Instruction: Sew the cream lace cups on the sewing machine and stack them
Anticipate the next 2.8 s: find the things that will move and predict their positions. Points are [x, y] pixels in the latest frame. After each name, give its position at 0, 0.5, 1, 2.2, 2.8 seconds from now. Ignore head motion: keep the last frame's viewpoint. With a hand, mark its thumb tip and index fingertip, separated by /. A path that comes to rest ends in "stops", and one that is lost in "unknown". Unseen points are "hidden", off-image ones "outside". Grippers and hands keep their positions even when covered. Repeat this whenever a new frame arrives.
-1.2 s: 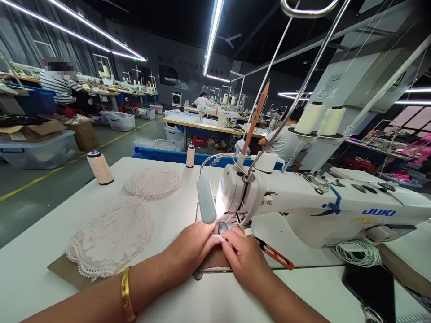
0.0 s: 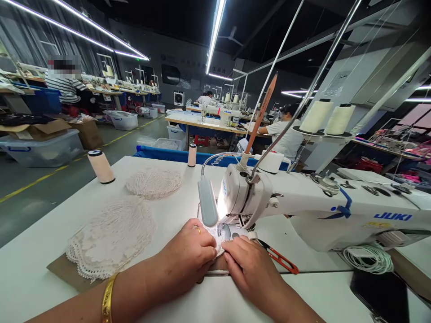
cream lace cup: [217, 240] [217, 240] [217, 234] [226, 248] [222, 242]
left hand: [211, 251]/[207, 266] [211, 254]/[211, 265] [211, 237]/[208, 252] [212, 253]/[215, 262] [208, 259]/[220, 264]
right hand: [230, 251]/[222, 255] [234, 249]/[223, 254] [231, 242]/[221, 240] [243, 249]/[231, 250] [237, 257]/[225, 263]

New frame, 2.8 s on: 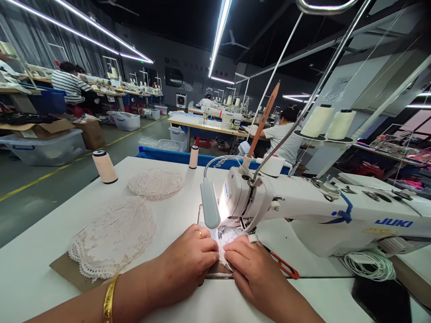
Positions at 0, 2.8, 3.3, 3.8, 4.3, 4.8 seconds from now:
cream lace cup: [223, 244] [156, 185] stops
cream lace cup: [114, 236] [114, 236] [114, 250] [124, 276] [214, 310] [213, 299]
left hand: [208, 261]/[220, 266] [145, 168]/[141, 164] [122, 256]/[113, 256] [150, 255]/[150, 262] [211, 269]/[205, 266] [217, 259]/[217, 270]
right hand: [238, 260]/[226, 265] [232, 251]/[222, 243] unknown

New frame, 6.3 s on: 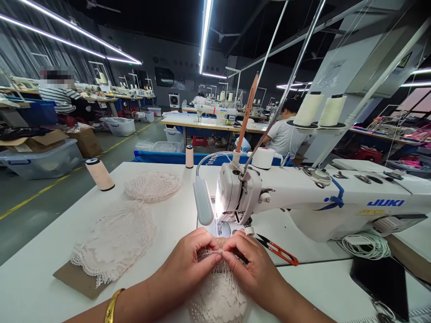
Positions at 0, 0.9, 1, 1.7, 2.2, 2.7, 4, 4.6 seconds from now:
cream lace cup: [218, 289] [225, 286] [225, 285] [228, 278] [228, 277] [223, 249] [224, 247] [224, 237]
left hand: [220, 253]/[217, 258] [217, 247]/[215, 261] [217, 246]/[215, 260] [216, 249]/[218, 250] [216, 249]/[218, 249] [210, 267]/[208, 272] [220, 264]/[219, 273] [215, 245]/[213, 257]
right hand: [226, 249]/[226, 258] [229, 241]/[227, 246] [230, 242]/[226, 245] [234, 241]/[222, 241] [233, 240]/[222, 240] [226, 276]/[227, 273] [223, 264]/[230, 274] [228, 247]/[234, 260]

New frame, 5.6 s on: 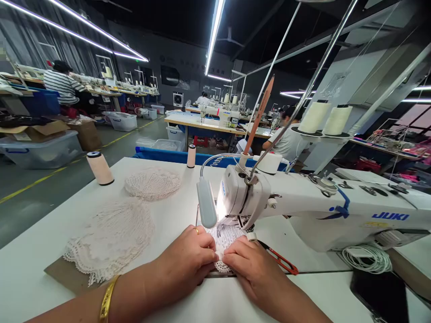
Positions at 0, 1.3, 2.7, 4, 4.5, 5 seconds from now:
cream lace cup: [222, 245] [220, 234] [218, 264] [221, 245] [221, 239] [220, 234]
left hand: [213, 257]/[215, 268] [211, 236]/[209, 248] [210, 255]/[208, 267] [210, 272]/[209, 286] [207, 260]/[211, 265] [211, 238]/[212, 250]
right hand: [239, 262]/[224, 268] [239, 250]/[220, 245] [236, 259]/[222, 264] [235, 266]/[223, 277] [239, 255]/[222, 255] [241, 246]/[222, 236]

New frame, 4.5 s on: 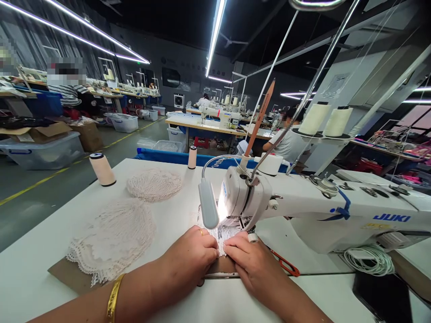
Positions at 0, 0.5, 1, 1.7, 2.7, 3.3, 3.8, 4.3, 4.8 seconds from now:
cream lace cup: [222, 240] [222, 235] [214, 234] [196, 281] [217, 290] [219, 293] [240, 300] [230, 283] [229, 267]
left hand: [208, 261]/[212, 266] [212, 239]/[213, 251] [210, 247]/[209, 243] [192, 238]/[189, 245] [214, 245]/[225, 247] [214, 247]/[221, 258] [218, 261]/[215, 271] [216, 248]/[211, 267] [216, 245]/[218, 256]
right hand: [240, 256]/[223, 256] [242, 247]/[223, 237] [238, 253]/[217, 245] [211, 304]/[207, 310] [227, 254]/[226, 264] [229, 259]/[224, 259] [232, 259]/[234, 266] [231, 248]/[229, 253] [233, 249]/[220, 252]

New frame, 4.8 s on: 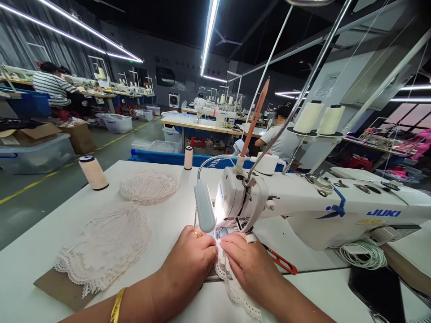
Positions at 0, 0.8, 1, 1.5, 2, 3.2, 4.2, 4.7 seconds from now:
cream lace cup: [228, 269] [226, 256] [223, 249] [226, 244] [226, 244] [223, 242] [220, 240] [214, 253]
left hand: [214, 247]/[216, 258] [215, 244]/[217, 255] [212, 249]/[218, 255] [217, 248]/[215, 254] [217, 241]/[215, 254] [211, 260]/[214, 265] [208, 230]/[212, 227] [208, 256]/[206, 265]
right hand: [231, 251]/[218, 254] [229, 255]/[222, 252] [228, 262]/[228, 266] [229, 241]/[229, 252] [228, 239]/[227, 250] [225, 262]/[224, 267] [229, 253]/[220, 249] [228, 254]/[220, 261]

